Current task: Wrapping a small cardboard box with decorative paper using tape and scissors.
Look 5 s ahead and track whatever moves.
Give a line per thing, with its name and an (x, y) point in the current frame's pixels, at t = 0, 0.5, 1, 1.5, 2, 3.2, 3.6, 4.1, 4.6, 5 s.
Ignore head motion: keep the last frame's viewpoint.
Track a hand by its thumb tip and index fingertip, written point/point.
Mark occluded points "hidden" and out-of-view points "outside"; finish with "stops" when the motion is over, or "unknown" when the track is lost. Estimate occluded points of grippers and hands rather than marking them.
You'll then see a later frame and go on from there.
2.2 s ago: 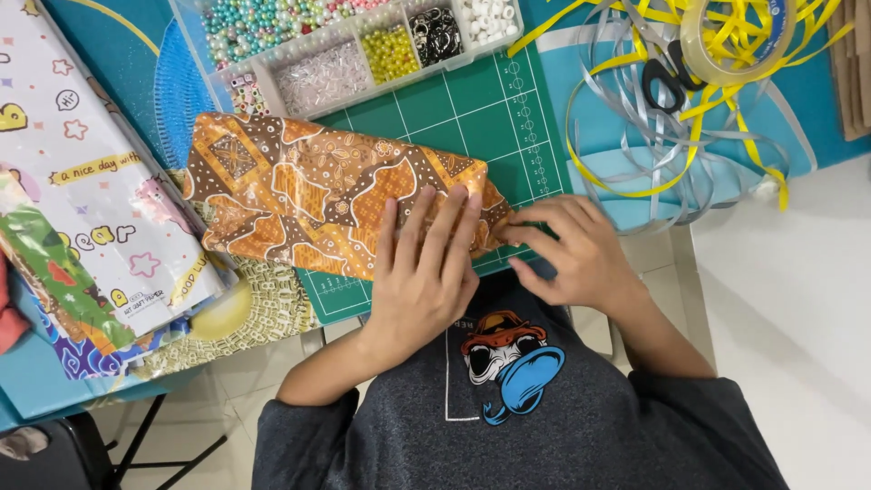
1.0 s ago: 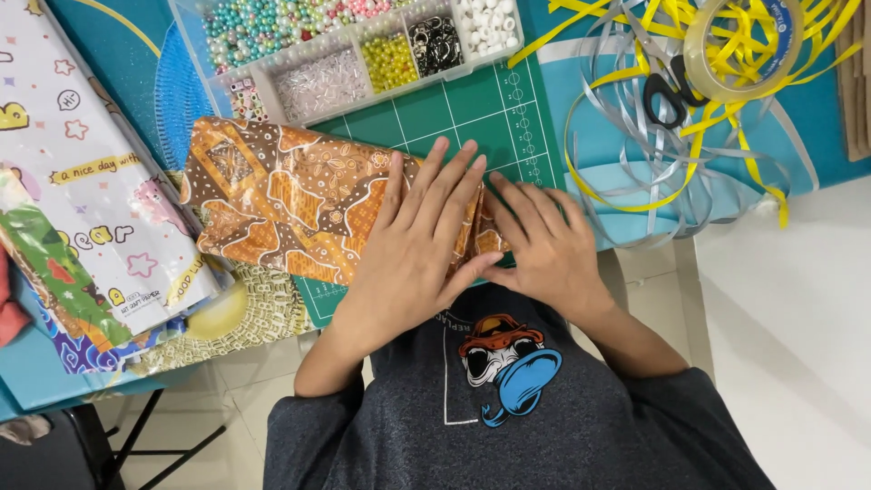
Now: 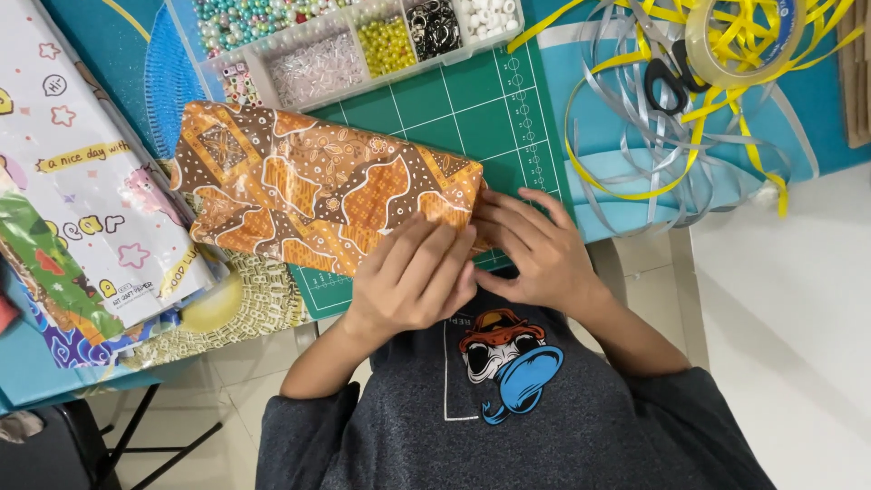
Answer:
box wrapped in orange batik paper: (331, 191) (333, 192) (329, 191) (333, 188) (334, 188) (301, 184) (296, 186) (298, 189) stops
left hand: (480, 267)/(478, 227) (457, 277)/(467, 251) (445, 260)/(470, 252) (468, 286)/(469, 250) (454, 292)/(473, 248) (407, 260)/(463, 275) (430, 260)/(437, 260) (412, 267)/(420, 269) (417, 256)/(404, 244) (416, 252)/(407, 242)
right hand: (458, 262)/(475, 223) (441, 283)/(466, 240) (474, 278)/(483, 243) (503, 242)/(489, 200) (522, 271)/(518, 262) (465, 225)/(463, 224) (469, 233)/(460, 227) (454, 241)/(453, 235) (445, 230)/(440, 223) (443, 246)/(437, 238)

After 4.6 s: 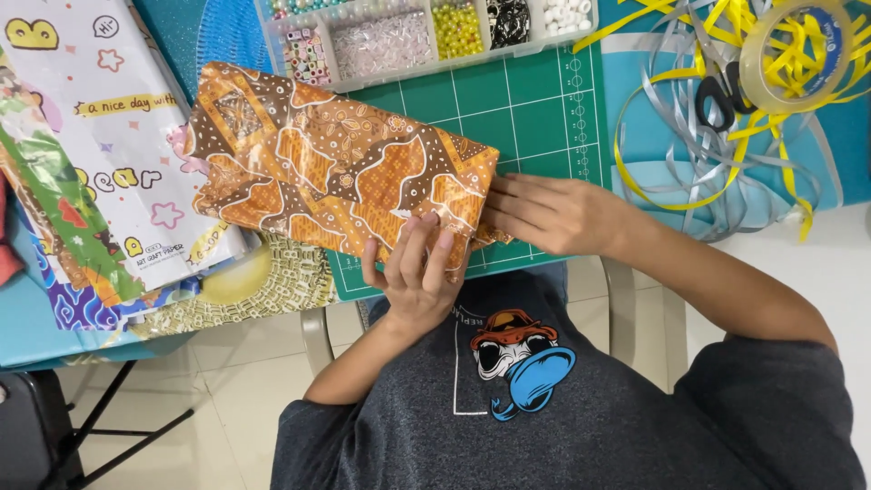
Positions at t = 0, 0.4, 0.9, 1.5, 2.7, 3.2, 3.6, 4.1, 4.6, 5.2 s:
roll of clear tape: (796, 56) (796, 56) (796, 56) (796, 56) (555, 194) (518, 210) (504, 243) (511, 254) (522, 267) (538, 299)
left hand: (458, 246)/(452, 232) (456, 242)/(452, 230) (464, 244)/(450, 228) (488, 247)/(466, 222) (558, 292)/(494, 161) (554, 290)/(501, 172) (546, 300)/(521, 227) (543, 288)/(549, 226) (556, 307)/(513, 193) (573, 346)/(533, 180)
right hand: (498, 221)/(490, 215) (501, 235)/(492, 228) (481, 219)/(474, 215) (467, 215)/(469, 214) (592, 249)/(588, 227) (560, 264)/(556, 239) (526, 282)/(519, 266) (550, 238)/(528, 195) (543, 223)/(533, 214) (533, 227)/(534, 220)

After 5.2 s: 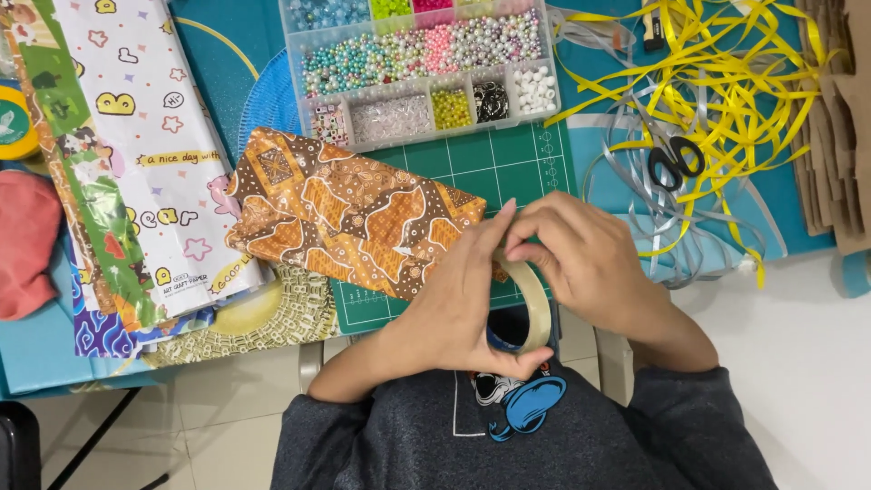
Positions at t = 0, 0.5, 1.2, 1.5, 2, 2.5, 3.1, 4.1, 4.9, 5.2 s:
roll of clear tape: (517, 306) (497, 353) (472, 355) (467, 344) (469, 341) (475, 342) (480, 342) (496, 310) (726, 131) (726, 131)
black-handled scissors: (667, 147) (667, 147) (675, 158) (675, 156) (724, 151) (590, 290) (575, 292) (642, 156) stops
left hand: (552, 356)/(511, 211) (532, 369)/(547, 246) (492, 379)/(515, 247) (490, 365)/(505, 234) (493, 358)/(508, 226) (496, 358)/(518, 232) (505, 360)/(524, 230) (528, 348)/(457, 223) (519, 265)/(539, 228) (508, 255)/(539, 226)
right hand: (512, 249)/(514, 246) (548, 250)/(550, 243) (679, 159)/(679, 144) (675, 181)/(694, 144) (701, 179)/(731, 123) (605, 346)/(565, 278) (591, 338)/(562, 290) (619, 209)/(604, 187) (631, 203)/(633, 166) (533, 244)/(534, 241)

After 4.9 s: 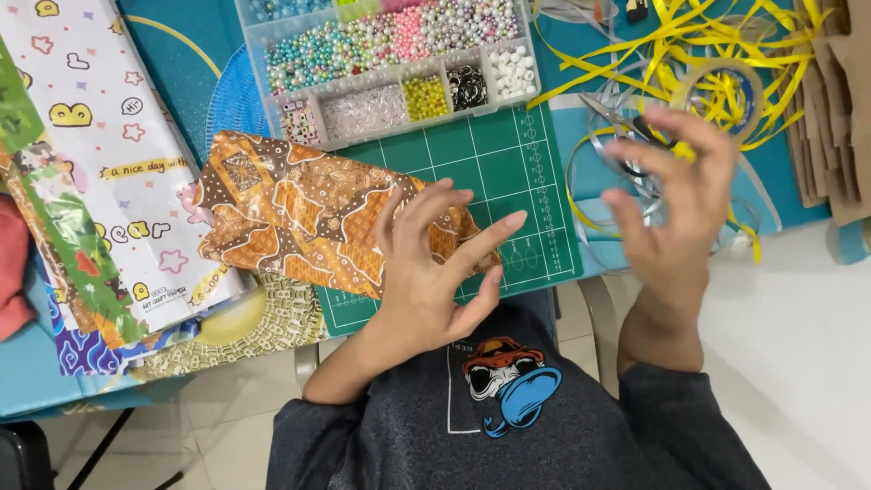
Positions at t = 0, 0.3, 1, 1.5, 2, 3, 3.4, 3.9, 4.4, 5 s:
left hand: (497, 261)/(515, 221) (486, 250)/(514, 219) (452, 266)/(442, 224) (446, 255)/(449, 225) (447, 259)/(450, 237) (457, 293)/(441, 283) (448, 263)/(448, 240) stops
right hand: (610, 189)/(612, 148) (509, 239)/(510, 236) (487, 297)/(503, 239) (490, 260)/(479, 283) (480, 279)/(476, 290) (447, 241)/(462, 223) (449, 240)/(463, 224) (452, 238)/(464, 225) (454, 236)/(462, 222) (480, 252)/(482, 249)

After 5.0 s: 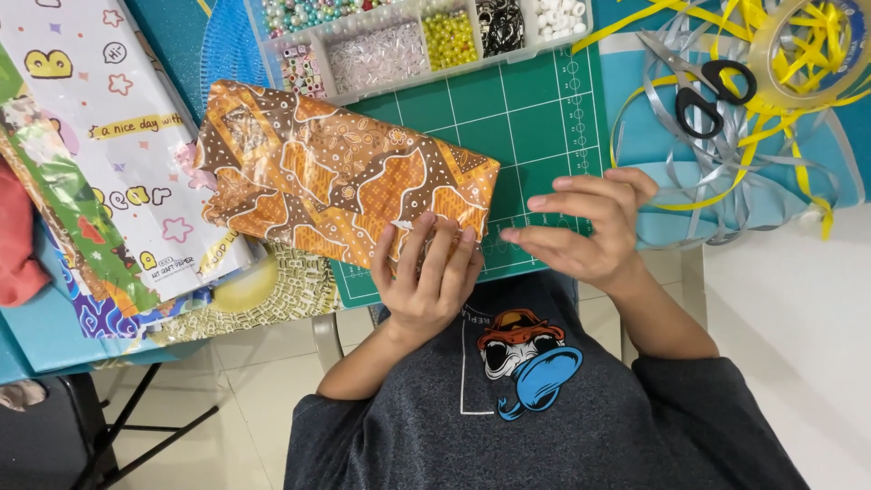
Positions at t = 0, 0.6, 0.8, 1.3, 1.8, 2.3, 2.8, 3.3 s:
box wrapped in orange batik paper: (348, 180) (348, 178) (348, 178) (348, 180) (345, 181) (345, 182) (369, 195) (374, 228)
left hand: (467, 238)/(473, 227) (468, 241)/(472, 225) (474, 242)/(472, 226) (473, 238)/(471, 230) (473, 242)/(470, 230) (479, 245)/(465, 243) (483, 300)/(481, 289) (440, 345)/(448, 332)
right hand: (505, 234)/(509, 231) (486, 235)/(492, 234) (484, 232)/(492, 233) (482, 224)/(485, 222) (473, 221)/(468, 216) (458, 187)/(467, 168) (482, 196)/(486, 190) (313, 116)/(282, 71)

